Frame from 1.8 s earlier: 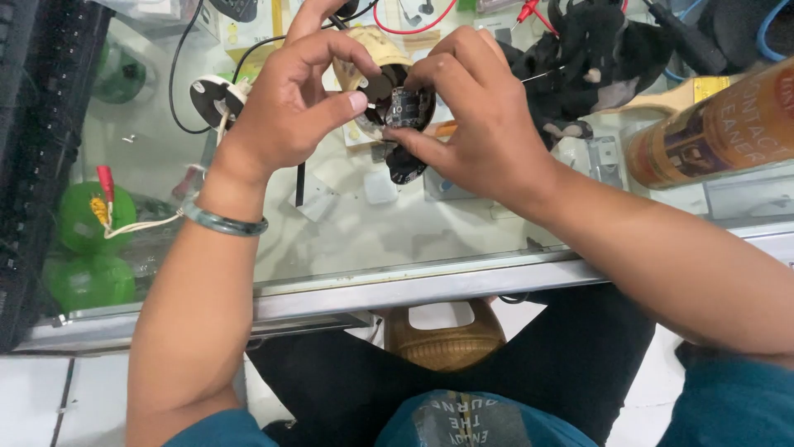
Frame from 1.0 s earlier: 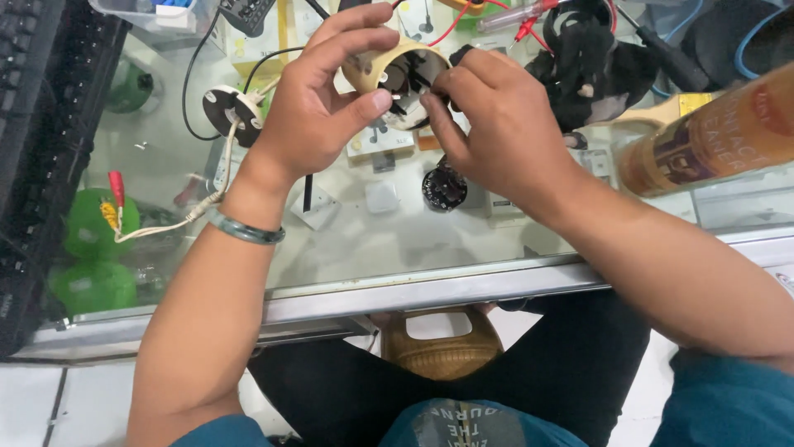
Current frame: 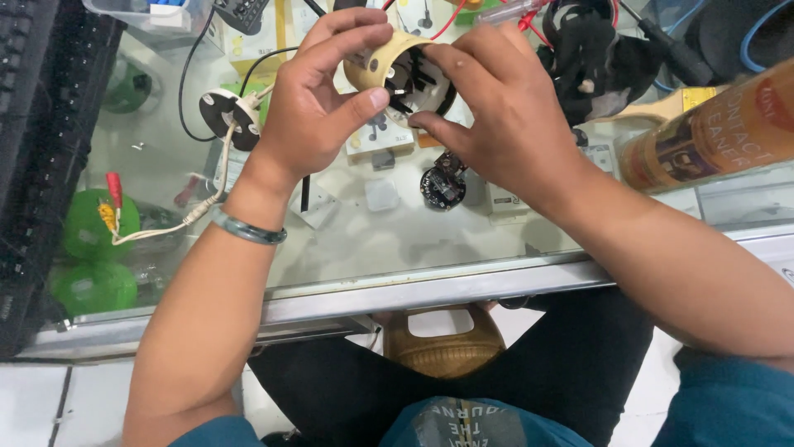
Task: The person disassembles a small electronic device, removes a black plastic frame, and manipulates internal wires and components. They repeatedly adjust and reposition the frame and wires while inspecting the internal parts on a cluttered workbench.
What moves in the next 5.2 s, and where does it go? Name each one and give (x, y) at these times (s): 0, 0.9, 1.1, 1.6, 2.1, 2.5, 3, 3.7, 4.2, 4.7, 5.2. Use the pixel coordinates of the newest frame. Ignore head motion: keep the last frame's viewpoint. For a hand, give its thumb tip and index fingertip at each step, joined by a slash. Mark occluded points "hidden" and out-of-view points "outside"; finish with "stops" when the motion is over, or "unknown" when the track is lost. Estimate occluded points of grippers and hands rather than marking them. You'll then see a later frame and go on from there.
cream cylindrical camera housing with cable: (399, 72) (399, 66) (401, 68) (400, 68) (405, 70) (402, 71) (397, 47) (412, 52) (414, 60) (410, 84) (363, 48)
black plastic frame: (416, 79) (414, 68) (418, 73) (420, 76) (425, 80) (424, 80) (413, 52) (444, 68) (450, 70) (437, 89) (429, 63)
left hand: (385, 89)/(390, 34) (389, 80)/(387, 26) (393, 84)/(394, 32) (395, 89)/(399, 36) (400, 92)/(404, 39) (395, 91)/(400, 39) (391, 74)/(374, 15) (420, 91)/(408, 44) (426, 104)/(407, 44) (423, 108)/(415, 44) (365, 80)/outside
right hand: (409, 120)/(430, 48) (424, 91)/(446, 59) (420, 96)/(440, 43) (407, 102)/(439, 55) (427, 94)/(448, 66) (431, 85)/(444, 61) (444, 66)/(452, 62) (430, 93)/(441, 70) (437, 97)/(455, 66) (425, 116)/(441, 78) (434, 101)/(465, 46)

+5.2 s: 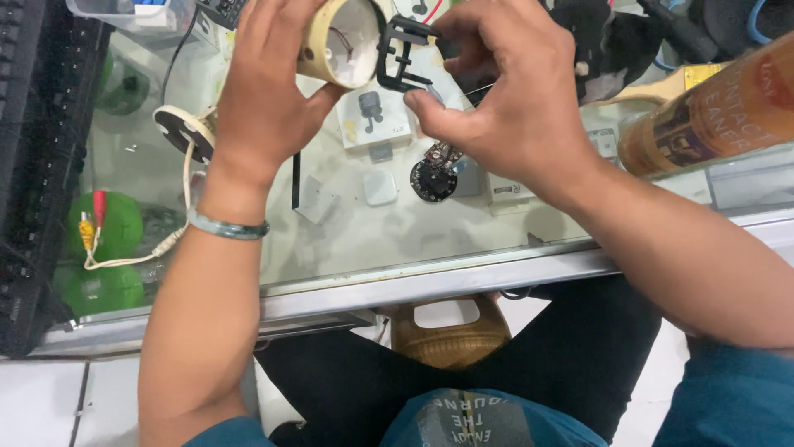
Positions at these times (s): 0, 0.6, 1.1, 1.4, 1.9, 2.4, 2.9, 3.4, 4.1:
cream cylindrical camera housing with cable: (341, 41) (379, 82) stops
black plastic frame: (404, 55) (397, 75) (357, 55) (362, 73) (368, 90) (367, 99) (363, 105) (378, 126) (391, 149)
small circuit board with wired round LED board: (437, 170) (437, 170) (437, 170) (437, 170) (443, 180) (447, 173) (438, 187) (423, 188) (418, 179)
left hand: (347, 74)/outside (389, 109)/outside (357, 88)/(347, 13) (352, 106)/(352, 21) (351, 120)/(361, 30) (349, 130)/(366, 40) (341, 136)/(364, 42) (362, 169)/(377, 74) (370, 207)/(380, 96)
right hand: (414, 94)/(440, 36) (403, 104)/(429, 61) (442, 176)/(461, 106) (445, 184)/(419, 142) (491, 154)/(405, 148) (479, 161)/(436, 141) (454, 160)/(433, 131) (426, 172)/(429, 135) (433, 173)/(434, 131)

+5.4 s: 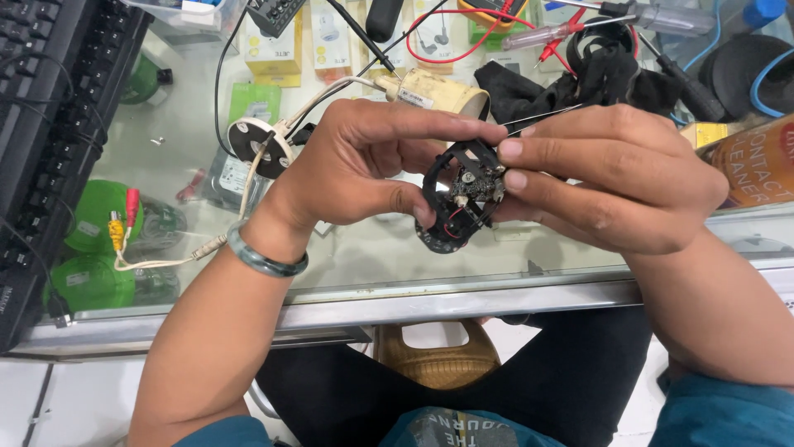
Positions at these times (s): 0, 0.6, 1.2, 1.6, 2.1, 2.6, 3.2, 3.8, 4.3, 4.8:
black plastic frame: (462, 184) (463, 187) (455, 168) (453, 156) (456, 133) (457, 129) (455, 113) (459, 106) (460, 111) (480, 117)
small circuit board with wired round LED board: (476, 189) (471, 196) (458, 173) (456, 164) (453, 143) (457, 138) (453, 123) (459, 116) (459, 117) (483, 125)
left hand: (438, 219)/(474, 126) (436, 211)/(484, 129) (427, 190)/(471, 114) (427, 186)/(465, 104) (440, 134)/(458, 86) (443, 122)/(458, 88) (438, 110)/(454, 71) (442, 106)/(454, 65) (443, 109)/(455, 72) (471, 174)/(479, 73)
right hand: (496, 202)/(509, 177) (482, 208)/(509, 187) (465, 187)/(492, 160) (477, 184)/(492, 149) (477, 149)/(499, 104) (475, 140)/(491, 118) (489, 123)/(502, 88) (487, 110)/(496, 116) (484, 112)/(498, 114) (501, 100)/(496, 83)

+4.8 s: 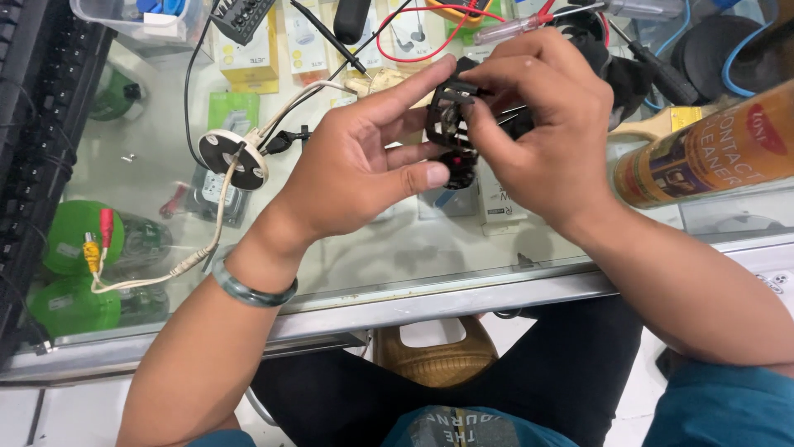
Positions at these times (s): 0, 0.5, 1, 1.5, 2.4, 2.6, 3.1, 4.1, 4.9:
black plastic frame: (453, 114) (442, 107) (420, 82) (431, 105) (435, 102) (431, 105) (447, 106) (458, 109) (457, 110)
small circuit board with wired round LED board: (457, 122) (457, 113) (463, 144) (450, 120) (450, 118) (445, 128) (457, 125) (464, 118) (465, 121)
left hand: (446, 172)/(449, 69) (424, 131)/(437, 56) (402, 111)/(409, 22) (400, 113)/(436, 60) (404, 111)/(438, 69) (400, 105)/(434, 60) (420, 127)/(439, 100) (430, 127)/(445, 116) (427, 120)/(451, 109)
right hand: (472, 96)/(466, 78) (476, 91)/(483, 78) (482, 126)/(489, 105) (466, 109)/(488, 87) (467, 106)/(488, 95) (468, 109)/(474, 105) (478, 107)/(542, 79) (487, 99)/(569, 88) (489, 98)/(552, 102)

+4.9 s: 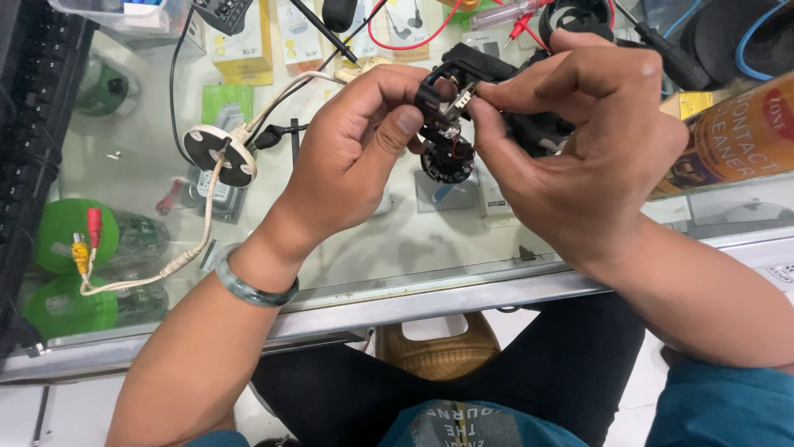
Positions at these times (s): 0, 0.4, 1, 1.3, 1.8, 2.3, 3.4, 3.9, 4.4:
black plastic frame: (447, 99) (448, 101) (453, 100) (453, 102) (452, 94) (447, 94) (442, 90) (443, 98) (429, 90)
small circuit board with wired round LED board: (455, 112) (457, 112) (459, 108) (459, 109) (453, 101) (449, 102) (441, 108) (436, 118) (435, 114)
left hand: (414, 111)/(441, 98) (417, 115)/(446, 108) (425, 118)/(437, 113) (423, 121)/(438, 118) (424, 119)/(434, 116) (422, 124)/(432, 95) (423, 116)/(423, 75) (410, 100)/(420, 78) (411, 100)/(409, 68)
right hand: (480, 86)/(547, 89) (470, 104)/(497, 115) (474, 94)/(490, 110) (470, 96)/(483, 104) (463, 97)/(504, 103) (453, 108)/(496, 115) (445, 96)/(482, 88) (455, 94)/(475, 92) (470, 89)/(457, 84)

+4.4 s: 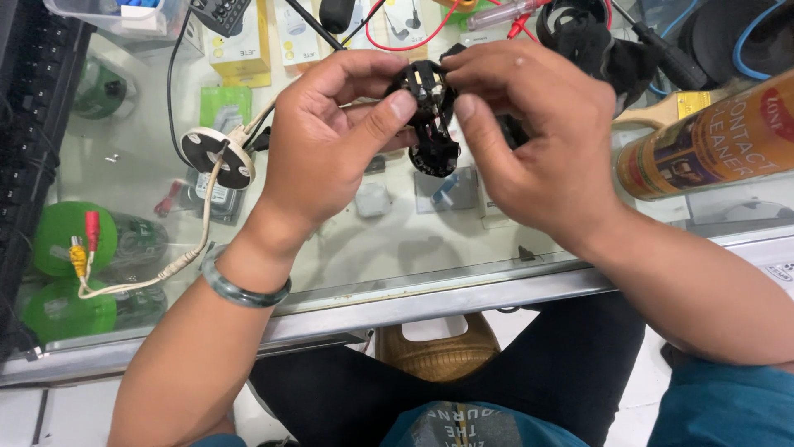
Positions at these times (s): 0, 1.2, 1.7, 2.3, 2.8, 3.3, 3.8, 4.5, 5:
black plastic frame: (424, 92) (411, 75) (409, 66) (419, 77) (423, 81) (433, 109) (432, 128) (424, 123) (431, 136)
small circuit board with wired round LED board: (431, 117) (416, 80) (412, 71) (420, 79) (424, 81) (438, 112) (437, 123) (445, 134) (449, 131)
left hand: (406, 103)/(404, 70) (384, 89)/(379, 62) (391, 93)/(378, 57) (402, 106)/(386, 61) (406, 115)/(400, 75) (440, 159)/(429, 126) (435, 192)/(424, 127) (402, 164)/(423, 131) (412, 178)/(435, 95)
right hand: (465, 91)/(453, 86) (478, 126)/(459, 102) (452, 103)/(469, 102) (477, 90)/(490, 93) (462, 106)/(499, 93) (457, 101)/(492, 112) (447, 112)/(492, 118) (473, 112)/(505, 135) (471, 114)/(502, 141)

